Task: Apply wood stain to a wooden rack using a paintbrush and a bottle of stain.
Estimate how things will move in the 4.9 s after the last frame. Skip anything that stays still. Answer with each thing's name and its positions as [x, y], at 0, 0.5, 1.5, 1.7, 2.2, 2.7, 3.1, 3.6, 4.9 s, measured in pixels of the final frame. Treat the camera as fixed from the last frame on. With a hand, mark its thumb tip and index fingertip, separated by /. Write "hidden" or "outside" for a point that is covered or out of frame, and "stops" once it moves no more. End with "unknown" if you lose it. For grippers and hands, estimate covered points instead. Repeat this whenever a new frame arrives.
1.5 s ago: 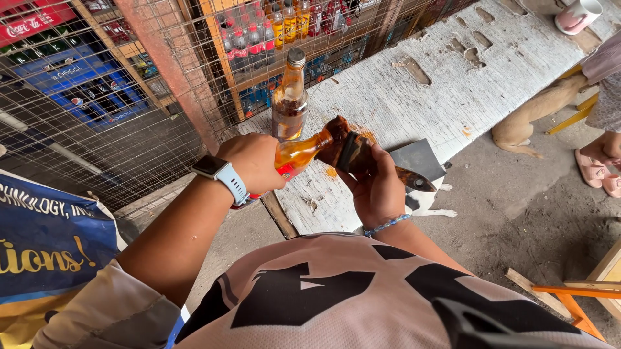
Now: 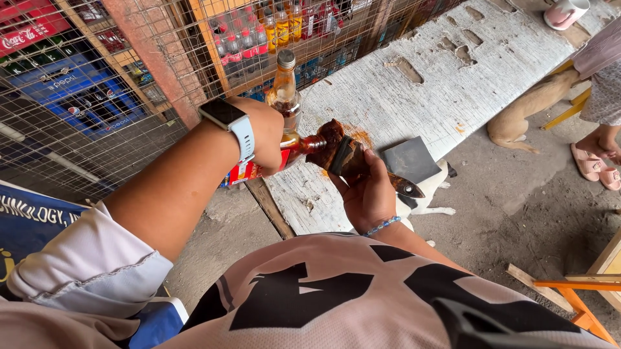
amber stain bottle with red label: [276, 159] [275, 158] [262, 173] [267, 179] [266, 186] [287, 196] [338, 208] [409, 256] [413, 280]
cloth-wrapped paintbrush: [358, 163] [356, 161] [346, 171] [346, 172] [354, 175] [386, 207] [429, 246] [463, 320] [460, 335]
left hand: [260, 174]/[255, 150] [258, 173]/[252, 150] [247, 194]/[244, 171] [262, 207]/[254, 187] [267, 211]/[259, 188] [282, 224]/[274, 198] [318, 232]/[319, 203] [371, 257]/[374, 239] [373, 286]/[380, 261]
right hand: [370, 153]/[356, 151] [368, 152]/[352, 151] [354, 159]/[344, 154] [353, 161]/[345, 156] [375, 171]/[351, 166] [408, 204]/[389, 190] [445, 244]/[433, 226] [487, 326]/[474, 301] [483, 344]/[463, 321]

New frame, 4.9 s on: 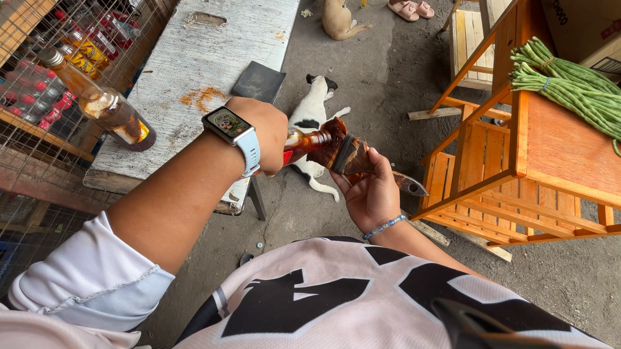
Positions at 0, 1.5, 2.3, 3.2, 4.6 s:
amber stain bottle with red label: [290, 147] [278, 145] [356, 152] [578, 247] outside
cloth-wrapped paintbrush: [360, 159] [349, 153] [447, 150] outside outside
left hand: [266, 173]/[262, 155] [253, 168]/[250, 151] [353, 181]/[340, 159] [543, 262]/[544, 235] outside
right hand: [373, 150]/[356, 149] [365, 144]/[349, 141] [476, 149]/[454, 136] outside outside

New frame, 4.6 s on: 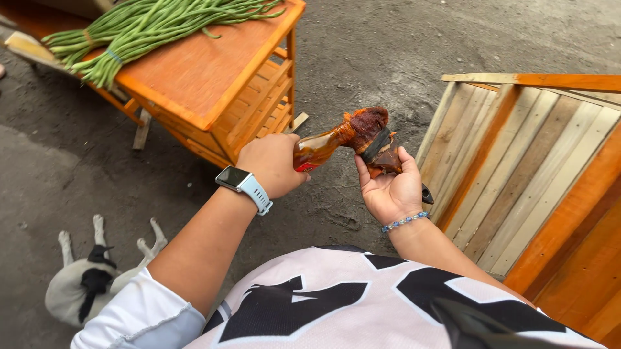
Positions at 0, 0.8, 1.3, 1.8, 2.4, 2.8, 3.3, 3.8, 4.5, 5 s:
amber stain bottle with red label: [308, 154] [352, 88] [368, 59] [425, 48] [487, 38] [534, 40] [558, 66] [538, 90] [555, 114] [566, 122]
cloth-wrapped paintbrush: [382, 154] [434, 107] [437, 96] [473, 95] [523, 98] [558, 113] [619, 140] outside outside outside
left hand: [307, 180]/[296, 155] [349, 108]/[341, 92] [352, 75]/[356, 62] [399, 49]/[404, 44] [461, 34]/[470, 29] [509, 46]/[531, 37] [529, 65]/[549, 64] [512, 85]/[531, 87] [527, 109]/[545, 113] [538, 117]/[552, 120]
right hand: [403, 147]/[380, 140] [458, 101]/[437, 96] [459, 91]/[447, 85] [489, 89]/[488, 87] [549, 94]/[539, 93] [581, 118]/[576, 113] outside unknown

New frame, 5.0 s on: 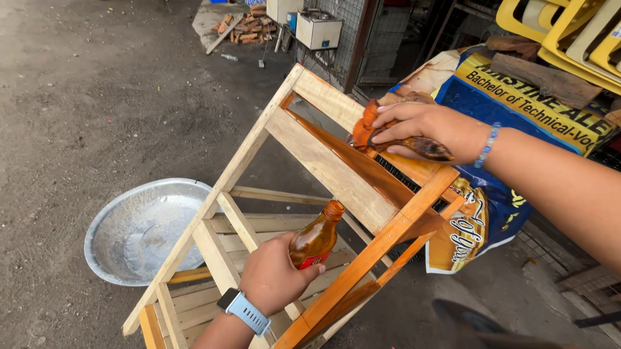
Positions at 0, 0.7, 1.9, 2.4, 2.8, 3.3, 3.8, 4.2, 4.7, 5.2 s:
amber stain bottle with red label: [311, 244] [294, 232] [290, 235] [315, 240] [322, 244] [309, 250] [286, 258] [275, 265] [243, 296] outside
cloth-wrapped paintbrush: [396, 138] [302, 79] [326, 68] [491, 176] [478, 182] [490, 208] [462, 241] [400, 288] [409, 271] [298, 343]
left hand: [324, 269]/[303, 255] [309, 256]/[288, 242] [303, 258]/[285, 243] [329, 265]/[306, 252] [334, 272]/[312, 257] [326, 272]/[308, 252] [304, 282]/[281, 263] [292, 289]/[270, 267] [263, 321]/[243, 292] outside
right hand: [393, 153]/[375, 143] [302, 90]/[294, 83] [326, 80]/[315, 71] [486, 188]/[454, 171] [487, 203]/[449, 179] [474, 226]/[461, 201] [446, 257]/[432, 243] [397, 303]/[382, 291] [401, 291]/[389, 284] outside

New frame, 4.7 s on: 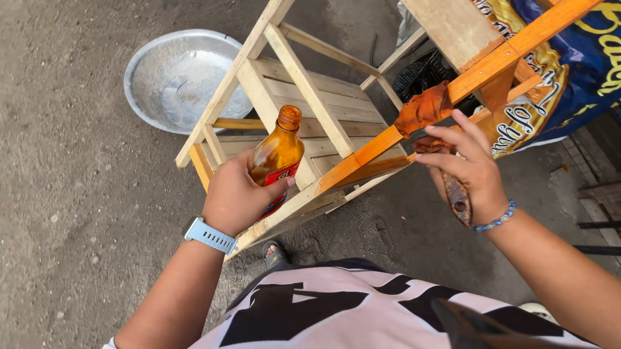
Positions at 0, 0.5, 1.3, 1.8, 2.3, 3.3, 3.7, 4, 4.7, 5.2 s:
amber stain bottle with red label: [274, 162] [242, 219] [181, 217] [142, 202] [120, 192] [111, 196] [115, 195] [106, 194] [101, 198] [131, 197]
cloth-wrapped paintbrush: [439, 152] [319, 213] [326, 200] [282, 225] [290, 216] [260, 224] [251, 228] [256, 227] [246, 224] [281, 202]
left hand: [293, 184]/[273, 160] [268, 236]/[240, 215] [203, 239]/[184, 220] [160, 225]/[149, 209] [132, 217]/[121, 200] [124, 219]/[115, 200] [127, 220]/[115, 201] [119, 217]/[108, 195] [114, 222]/[105, 201] [137, 222]/[130, 201]
right hand: [425, 171]/[415, 163] [328, 226]/[315, 225] [322, 213]/[314, 210] [286, 238]/[274, 233] [287, 236]/[275, 230] [264, 245]/[251, 234] [254, 247]/[243, 238] [255, 246]/[247, 236] [241, 247]/[234, 236] [267, 206]/[266, 194]

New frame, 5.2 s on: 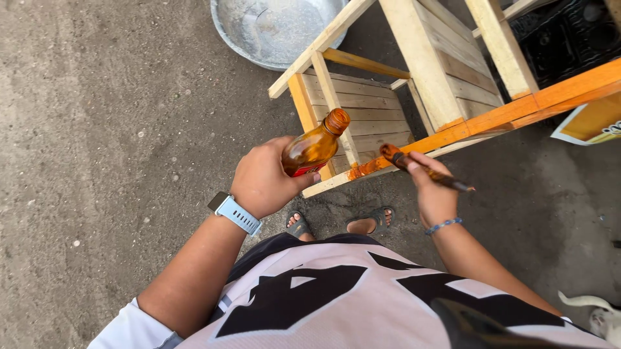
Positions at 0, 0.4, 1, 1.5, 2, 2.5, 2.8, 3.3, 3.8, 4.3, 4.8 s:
amber stain bottle with red label: [309, 152] [334, 153] [325, 160] [315, 175] [319, 167] [316, 162] [304, 169] [300, 176] [302, 175] [300, 173] [294, 176]
cloth-wrapped paintbrush: [422, 168] [428, 156] [404, 174] [387, 181] [400, 171] [416, 169] [393, 182] [367, 193] [363, 189] [367, 194] [361, 191]
left hand: [319, 179]/[303, 156] [332, 180]/[321, 156] [302, 183]/[295, 164] [292, 202]/[288, 176] [304, 190]/[300, 169] [312, 188]/[306, 161] [303, 195]/[293, 172] [303, 200]/[291, 176] [304, 201]/[294, 176] [303, 197]/[291, 169] [301, 201]/[285, 171]
right hand: [406, 169]/[405, 157] [446, 149]/[428, 138] [412, 166]/[399, 150] [397, 173]/[381, 164] [413, 164]/[395, 160] [410, 168]/[404, 156] [386, 194]/[377, 184] [366, 203]/[355, 198] [357, 203]/[352, 204] [364, 205]/[358, 207] [357, 206]/[353, 208]

